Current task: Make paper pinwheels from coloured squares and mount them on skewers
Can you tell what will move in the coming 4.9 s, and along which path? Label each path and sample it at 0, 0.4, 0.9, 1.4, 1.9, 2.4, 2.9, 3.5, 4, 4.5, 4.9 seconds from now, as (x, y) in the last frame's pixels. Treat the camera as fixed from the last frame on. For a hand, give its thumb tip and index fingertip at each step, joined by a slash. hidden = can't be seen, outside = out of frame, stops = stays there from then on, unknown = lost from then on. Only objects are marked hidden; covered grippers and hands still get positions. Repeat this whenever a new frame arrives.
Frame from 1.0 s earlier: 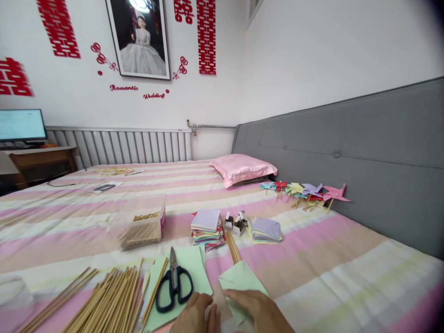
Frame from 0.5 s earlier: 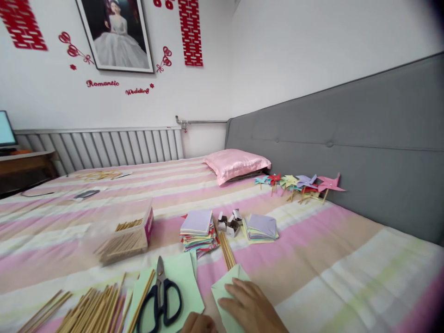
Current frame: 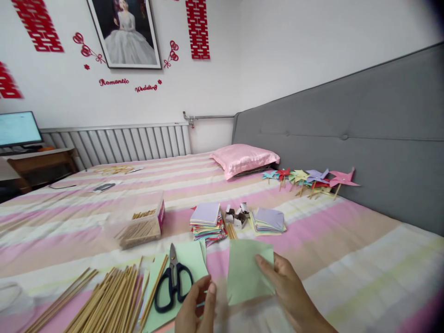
light green paper square: (250, 272) (238, 302) (237, 311) (234, 309) (208, 290) (220, 304) (230, 312) (232, 312) (232, 314) (232, 314) (226, 309)
left hand: (211, 282)/(214, 278) (233, 295)/(231, 290) (234, 299)/(232, 299) (231, 295)/(227, 293) (207, 284)/(203, 280) (216, 286)/(219, 287) (223, 297)/(225, 301) (225, 300)/(227, 301) (230, 306)/(229, 301) (234, 307)/(229, 306) (227, 299)/(223, 296)
right hand: (255, 255)/(244, 251) (241, 277)/(230, 277) (242, 275)/(241, 280) (242, 271)/(239, 265) (240, 304)/(228, 281) (240, 315)/(233, 322) (239, 308)/(243, 318) (238, 306)/(248, 313) (238, 310)/(247, 313) (238, 312)/(245, 311) (234, 307)/(230, 256)

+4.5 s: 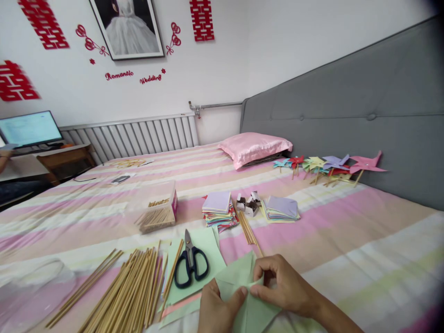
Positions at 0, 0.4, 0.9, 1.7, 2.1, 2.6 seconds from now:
light green paper square: (246, 291) (241, 287) (245, 287) (248, 291) (246, 289) (233, 283)
left hand: (249, 285)/(243, 284) (241, 278)/(237, 275) (242, 276)/(240, 273) (251, 287)/(248, 294) (247, 284)/(244, 289) (231, 274)/(228, 276)
right hand: (252, 290)/(259, 290) (249, 285)/(243, 239) (250, 280)/(243, 241) (253, 290)/(241, 249) (251, 285)/(242, 249) (259, 257)/(255, 244)

